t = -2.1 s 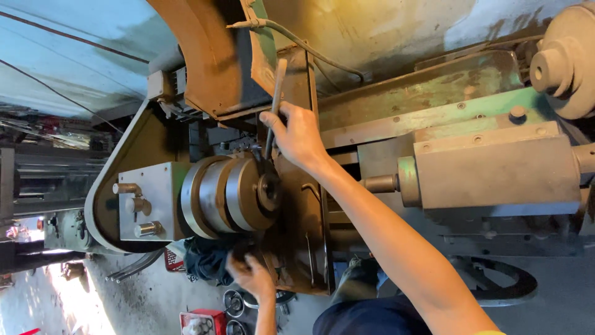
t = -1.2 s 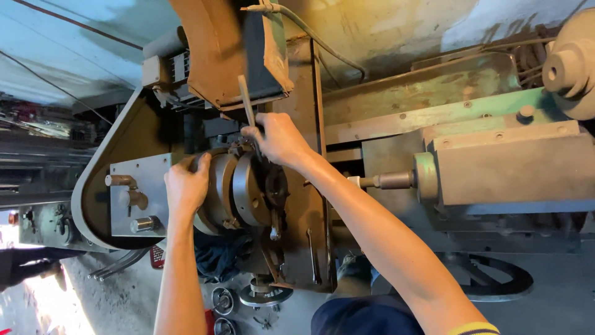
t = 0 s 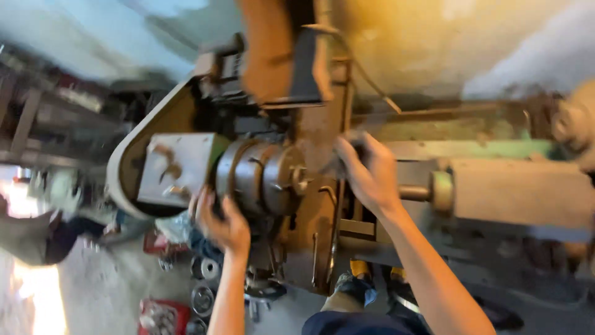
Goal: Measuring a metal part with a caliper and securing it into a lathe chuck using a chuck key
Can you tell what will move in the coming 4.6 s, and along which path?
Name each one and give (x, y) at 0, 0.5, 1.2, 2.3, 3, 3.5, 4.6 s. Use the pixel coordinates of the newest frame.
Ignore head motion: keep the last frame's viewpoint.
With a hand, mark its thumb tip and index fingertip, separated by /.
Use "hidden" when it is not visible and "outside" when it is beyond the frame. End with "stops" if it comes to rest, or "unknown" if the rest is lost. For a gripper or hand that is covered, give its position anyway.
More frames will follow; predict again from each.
metal rod: (342, 156) (337, 250) (335, 257) hidden (350, 259) stops
round lathe chuck: (258, 177) (298, 178) (303, 175) (300, 173) (295, 173) (301, 175) (303, 171)
left hand: (221, 198)/(210, 193) (253, 146)/(250, 152) (262, 144)/(250, 150) (263, 144)/(255, 144) (247, 188)/(228, 173) (249, 169)/(239, 160) (251, 178)/(237, 168)
right hand: (341, 143)/(339, 151) (337, 244)/(326, 242) (314, 243)/(319, 236) (321, 197)/(321, 194) (323, 196)/(327, 190) (331, 201)/(336, 195) (320, 201)/(330, 193)

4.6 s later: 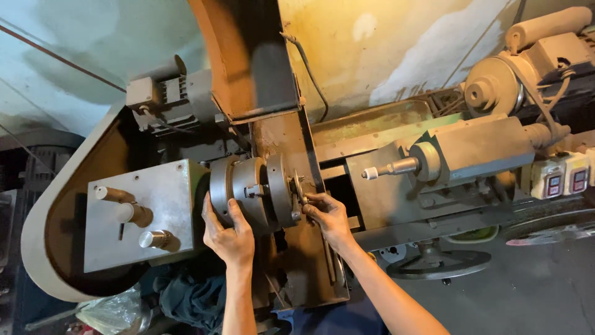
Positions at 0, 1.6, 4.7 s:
right hand: (300, 207)/(305, 198) (350, 226)/(353, 210) (491, 244)/(495, 241)

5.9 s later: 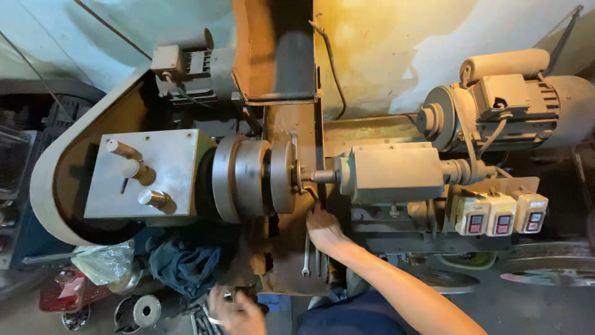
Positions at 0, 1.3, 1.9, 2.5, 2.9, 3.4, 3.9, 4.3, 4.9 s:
metal rod: (318, 251) (394, 203) (361, 147) (366, 149) (365, 146) (363, 147) (366, 147) (366, 146) (294, 109)
left hand: (235, 288)/(222, 288) (233, 139)/(218, 147) (238, 296)/(218, 306) (235, 172)/(227, 157) (235, 144)/(221, 146) (217, 298)/(206, 301) (208, 283)/(200, 267) (237, 133)/(223, 136) (239, 137)/(225, 151)
right hand: (315, 221)/(311, 215) (398, 218)/(376, 217) (350, 151)/(347, 139) (357, 151)/(356, 141) (358, 149)/(359, 152) (357, 151)/(353, 140) (357, 146)/(358, 148) (355, 144)/(356, 146) (288, 109)/(299, 127)

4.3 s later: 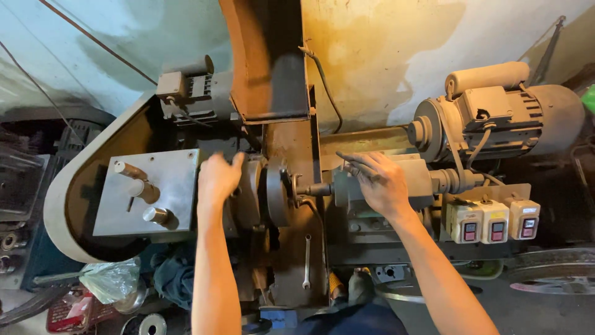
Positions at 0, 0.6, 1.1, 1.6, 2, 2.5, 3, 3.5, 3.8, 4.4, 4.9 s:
metal rod: (359, 166) (291, 131) (310, 117) (362, 132) (364, 132) (366, 131) (363, 135) (368, 130) (364, 134) (309, 124) (349, 114)
left hand: (238, 155)/(226, 158) (240, 159)/(228, 171) (240, 158)/(227, 169) (255, 250)/(234, 244) (238, 157)/(225, 159) (225, 300)/(212, 304) (190, 305)/(180, 301) (239, 166)/(224, 162) (230, 222)/(209, 214) (243, 158)/(234, 165) (244, 155)/(232, 163)
right hand: (346, 165)/(347, 166) (285, 132)/(296, 148) (302, 118)/(311, 132) (353, 137)/(365, 146) (356, 138)/(361, 141) (357, 137)/(364, 141) (358, 139)/(368, 147) (360, 134)/(368, 144) (358, 138)/(363, 142) (308, 125)/(303, 124) (338, 124)/(340, 122)

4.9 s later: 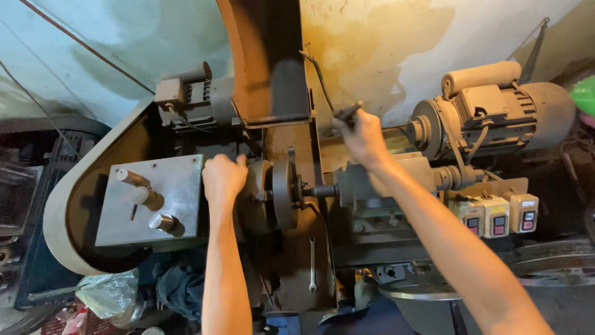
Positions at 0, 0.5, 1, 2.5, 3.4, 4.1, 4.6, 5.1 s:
metal rod: (346, 114) (355, 133) (357, 133) (357, 127) (371, 132) (350, 118) (319, 120) (359, 135)
round lathe chuck: (265, 195) (257, 197) (257, 194) (252, 194) (261, 194) (266, 196) (263, 195) (260, 196)
left hand: (240, 159)/(227, 168) (255, 258)/(238, 252) (238, 197)/(218, 187) (230, 203)/(214, 197) (246, 228)/(227, 219) (244, 160)/(233, 170) (240, 159)/(228, 171) (257, 252)/(240, 244)
right hand: (335, 124)/(337, 122) (351, 139)/(358, 146) (352, 141)/(358, 143) (350, 135)/(356, 134) (367, 136)/(373, 137) (340, 120)/(340, 128) (311, 119)/(313, 128) (355, 135)/(365, 144)

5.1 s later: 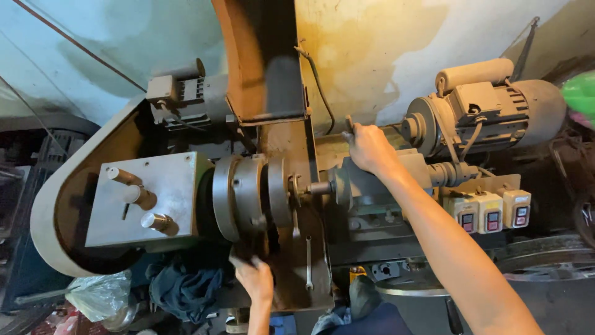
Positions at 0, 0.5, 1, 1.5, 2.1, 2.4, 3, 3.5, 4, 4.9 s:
metal rod: (351, 132) (354, 127) (352, 130) (283, 133) (337, 104) (363, 125) (357, 125) (355, 126) (355, 126) (355, 121)
left hand: (249, 252)/(231, 245) (231, 180)/(216, 175) (237, 178)/(226, 167) (236, 155)/(229, 165) (234, 159)/(220, 167) (237, 228)/(218, 220) (232, 160)/(218, 158) unknown
right hand: (347, 132)/(357, 141) (351, 133)/(357, 137) (347, 132)/(352, 136) (277, 128)/(282, 143) (329, 100)/(330, 111) (357, 131)/(364, 136) (353, 132)/(360, 133) (352, 134)/(358, 135) (350, 131)/(358, 133) (351, 128)/(360, 130)

